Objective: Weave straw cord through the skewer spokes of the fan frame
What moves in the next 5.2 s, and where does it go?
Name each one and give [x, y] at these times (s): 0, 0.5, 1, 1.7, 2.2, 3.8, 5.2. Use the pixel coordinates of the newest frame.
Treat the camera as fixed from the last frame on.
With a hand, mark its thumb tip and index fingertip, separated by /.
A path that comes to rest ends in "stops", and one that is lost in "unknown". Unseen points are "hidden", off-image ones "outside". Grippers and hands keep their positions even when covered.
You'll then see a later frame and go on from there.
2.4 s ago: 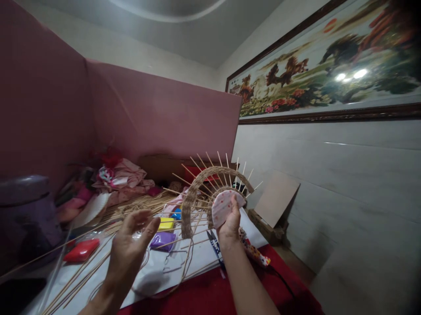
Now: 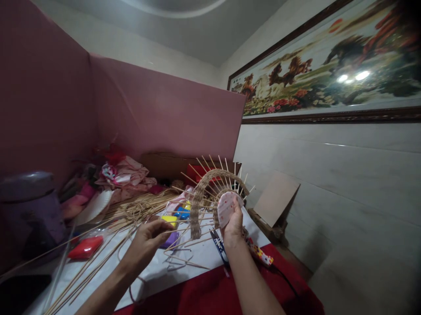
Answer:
length of straw cord: [125, 254] [131, 255] [141, 278] [109, 285] [119, 273] [118, 271] [121, 269]
left hand: [175, 232]/[175, 232] [183, 236]/[180, 238] [174, 230]/[172, 232] [162, 228]/[166, 228] [176, 243]/[183, 242] [169, 227]/[169, 235] [186, 242]/[181, 239]

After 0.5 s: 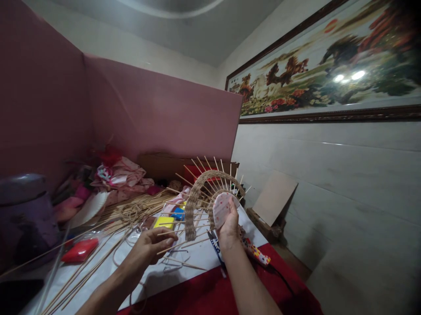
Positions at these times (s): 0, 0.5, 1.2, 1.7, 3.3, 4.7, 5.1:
length of straw cord: [125, 258] [135, 280] [102, 288] [113, 276] stops
left hand: [178, 237]/[176, 239] [169, 231]/[168, 233] [157, 230]/[161, 230] [172, 244]/[179, 244] [164, 228]/[164, 237] [181, 244]/[176, 240] [178, 236]/[178, 238]

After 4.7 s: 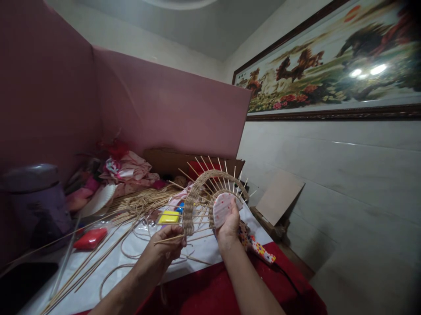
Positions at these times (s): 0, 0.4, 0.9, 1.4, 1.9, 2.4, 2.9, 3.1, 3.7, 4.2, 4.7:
woven fan frame with skewer spokes: [213, 194] [213, 193] [209, 187] [209, 187] [214, 187] [216, 186] [219, 186] [220, 185] [217, 185] [216, 189] [210, 189]
length of straw cord: [124, 261] [123, 262] [118, 262] [116, 263] [118, 262] [120, 263] [113, 270] [114, 269] [120, 263] stops
left hand: [187, 237]/[182, 234] [184, 229]/[184, 232] [173, 222]/[165, 234] [171, 220]/[167, 232] [170, 218]/[166, 235] [166, 220]/[168, 222] [154, 220]/[157, 217] [157, 223]/[160, 218] [175, 234]/[180, 225] [175, 232]/[180, 223] [174, 222]/[175, 221]
right hand: [234, 198]/[224, 195] [235, 200]/[228, 195] [200, 204]/[193, 202] [192, 208]/[186, 205] [198, 206]/[195, 202] [202, 205]/[199, 203] stops

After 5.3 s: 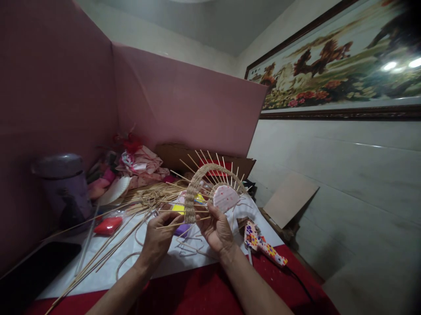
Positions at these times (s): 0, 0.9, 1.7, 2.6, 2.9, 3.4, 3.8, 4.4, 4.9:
length of straw cord: [136, 249] [161, 242] [157, 242] [138, 245] [139, 246] [139, 247] [138, 245] [137, 240] [136, 240]
left hand: [184, 215]/[183, 218] [167, 211]/[167, 211] [169, 206]/[168, 207] [188, 219]/[188, 228] [188, 222]/[189, 219] [183, 213]/[184, 217] [189, 217]/[190, 216] [181, 214]/[180, 204] [179, 214]/[177, 207]
right hand: [207, 203]/[206, 201] [209, 203]/[206, 198] [210, 203]/[208, 199] [207, 203]/[201, 197] [208, 203]/[203, 196] [210, 202]/[204, 195] [208, 202]/[202, 196] [205, 205]/[200, 197] [202, 207]/[196, 198]

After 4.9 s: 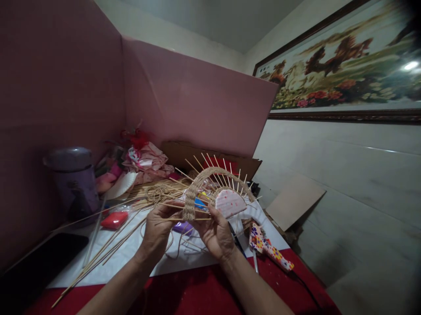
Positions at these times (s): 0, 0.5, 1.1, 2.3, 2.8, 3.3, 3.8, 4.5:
woven fan frame with skewer spokes: [218, 190] [218, 188] [220, 188] [218, 189] [219, 187] [213, 189] [214, 188] [228, 187]
length of straw cord: [143, 236] [144, 236] [145, 237] [149, 253] [143, 250] [146, 264] [145, 251] [145, 234]
left hand: [186, 212]/[183, 205] [185, 209]/[181, 208] [186, 212]/[184, 207] [162, 197]/[164, 198] [162, 195]/[162, 194] [178, 205]/[177, 206] unknown
right hand: [209, 205]/[202, 196] [209, 205]/[201, 198] [211, 206]/[203, 197] [209, 207]/[202, 200] [210, 208]/[204, 206] [205, 211]/[198, 205] [207, 208]/[199, 202] [217, 201]/[214, 193]

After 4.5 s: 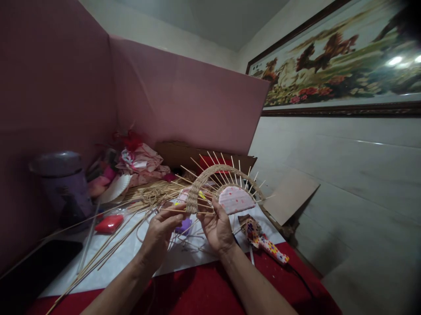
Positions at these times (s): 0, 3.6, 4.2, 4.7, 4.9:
woven fan frame with skewer spokes: [222, 186] [180, 238] [177, 234] stops
length of straw cord: [139, 236] [226, 192] stops
left hand: [183, 215]/[185, 205] [163, 224]/[171, 209] [161, 218]/[167, 201] stops
right hand: [212, 200]/[208, 192] [214, 193]/[210, 193] [213, 197]/[212, 201] stops

